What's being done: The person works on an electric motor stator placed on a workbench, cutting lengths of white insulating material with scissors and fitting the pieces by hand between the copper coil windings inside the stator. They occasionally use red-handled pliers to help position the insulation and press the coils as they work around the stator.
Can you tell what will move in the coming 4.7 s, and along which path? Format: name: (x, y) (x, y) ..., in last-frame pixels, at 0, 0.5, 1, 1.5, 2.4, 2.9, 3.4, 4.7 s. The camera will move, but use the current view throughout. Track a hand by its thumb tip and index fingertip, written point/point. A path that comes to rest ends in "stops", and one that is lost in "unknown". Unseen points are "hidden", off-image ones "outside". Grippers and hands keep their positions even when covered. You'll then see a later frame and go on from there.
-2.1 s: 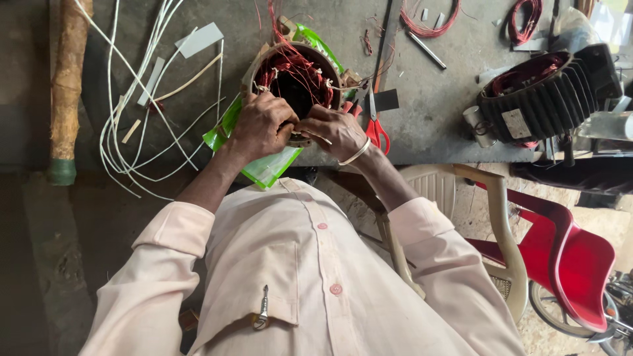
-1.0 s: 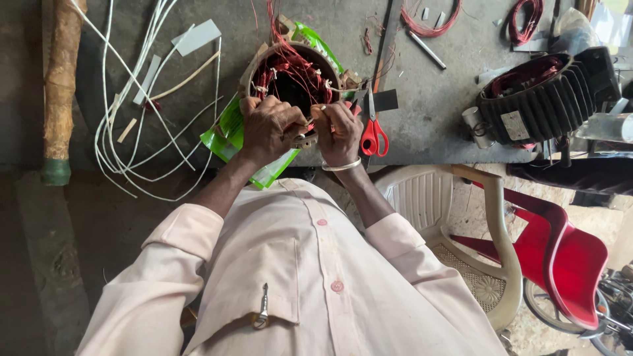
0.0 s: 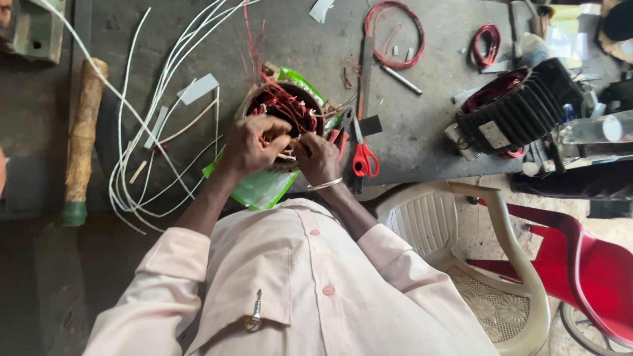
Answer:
left hand: (289, 141)/(289, 134) (299, 133)/(291, 133) (295, 136)/(287, 139) (296, 134)/(288, 136) (296, 149)/(292, 147) (301, 134)/(302, 133) (317, 178)/(314, 179) (303, 153)/(305, 148)
right hand: (294, 143)/(301, 146) (293, 153)/(296, 150) (288, 154)/(294, 148) (286, 153)/(294, 155) (296, 155)/(300, 153) (311, 166)/(310, 157) (368, 141)/(382, 129) (314, 163)/(315, 162)

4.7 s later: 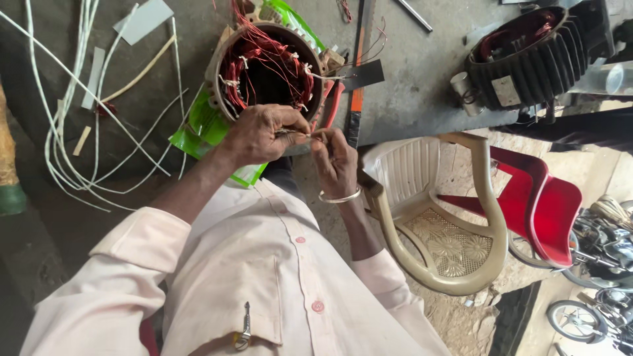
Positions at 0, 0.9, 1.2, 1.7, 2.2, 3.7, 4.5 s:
red-handled scissors: hidden (325, 182) (318, 178) (343, 149) (373, 113) (323, 190) (320, 209)
right hand: (314, 144)/(314, 140) (339, 145)/(327, 148) (309, 140)/(310, 143) (322, 140)/(326, 141) (308, 152)/(330, 134) (305, 161)/(310, 138) (326, 169)/(324, 157)

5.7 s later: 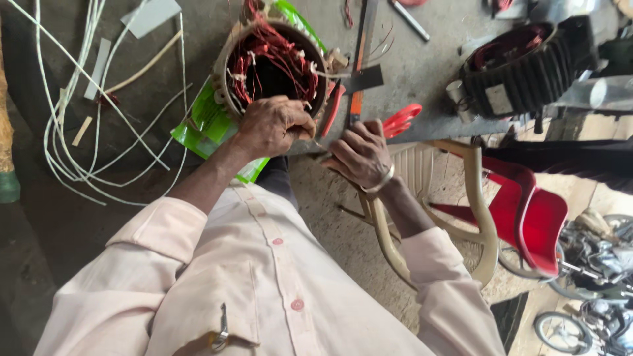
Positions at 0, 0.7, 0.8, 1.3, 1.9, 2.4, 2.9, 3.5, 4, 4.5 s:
red-handled scissors: (384, 132) (326, 190) (323, 191) (309, 188) (325, 203) (336, 195) (387, 129) (395, 105) (314, 185) (322, 189)
right hand: (315, 163)/(329, 145) (314, 162)/(323, 137) (308, 155)/(312, 136) (321, 160)/(322, 142) (347, 160)/(343, 149) (343, 150)/(336, 145) (326, 159)/(342, 137) (341, 163)/(346, 148) (312, 140)/(303, 140) (334, 147)/(316, 156)

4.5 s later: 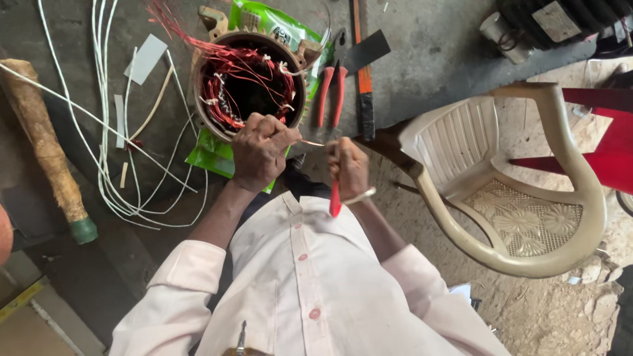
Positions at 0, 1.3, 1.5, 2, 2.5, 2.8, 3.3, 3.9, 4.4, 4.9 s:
red-handled scissors: (335, 183) (340, 173) (336, 174) (332, 182) (367, 168) (366, 131) (354, 170) (342, 195) (321, 175) (364, 159)
right hand: (338, 135)/(323, 148) (327, 146)/(326, 148) (328, 141)/(326, 145) (323, 148)/(323, 153) (315, 142)/(333, 151) (303, 118)/(305, 114) (307, 170)/(299, 144) (332, 153)/(321, 137) (317, 134)/(308, 143) (320, 140)/(323, 134)

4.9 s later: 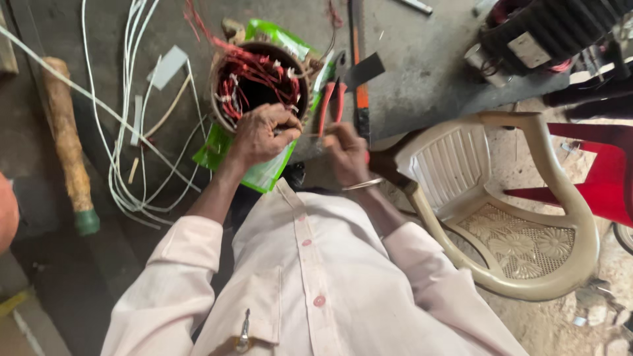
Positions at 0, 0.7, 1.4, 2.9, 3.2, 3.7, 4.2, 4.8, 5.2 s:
red-handled scissors: (360, 155) (378, 107) (368, 105) (358, 97) (354, 95) (324, 179) (372, 107) (361, 136) (323, 172)
right hand: (320, 136)/(323, 131) (319, 153)/(325, 136) (315, 156)/(328, 141) (318, 154)/(328, 141) (312, 154)/(322, 134) (322, 137)/(314, 150) (315, 149)/(330, 128) (312, 136)/(321, 133) (310, 134)/(309, 141)

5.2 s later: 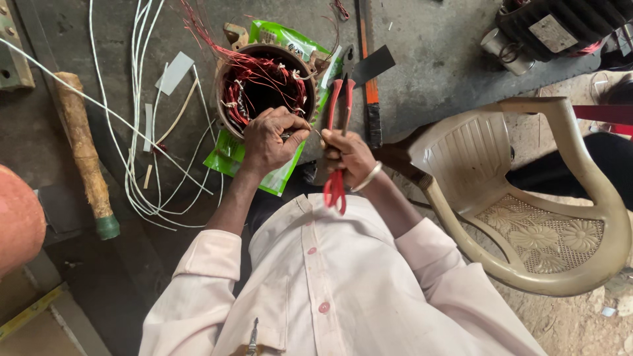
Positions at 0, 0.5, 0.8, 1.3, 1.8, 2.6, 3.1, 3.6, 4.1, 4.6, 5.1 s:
red-handled scissors: (335, 173) (340, 175) (343, 189) (355, 147) (370, 94) (362, 182) (345, 173) (364, 105) (371, 100) (378, 136) (321, 180)
right hand: (320, 135)/(319, 141) (325, 127)/(324, 139) (328, 148)/(322, 157) (340, 144)/(344, 146) (321, 153)/(336, 133) (325, 158)/(336, 152) (337, 132)/(334, 148) (316, 156)/(332, 137) (320, 161)/(333, 143) (317, 143)/(329, 136) (313, 133)/(311, 146)

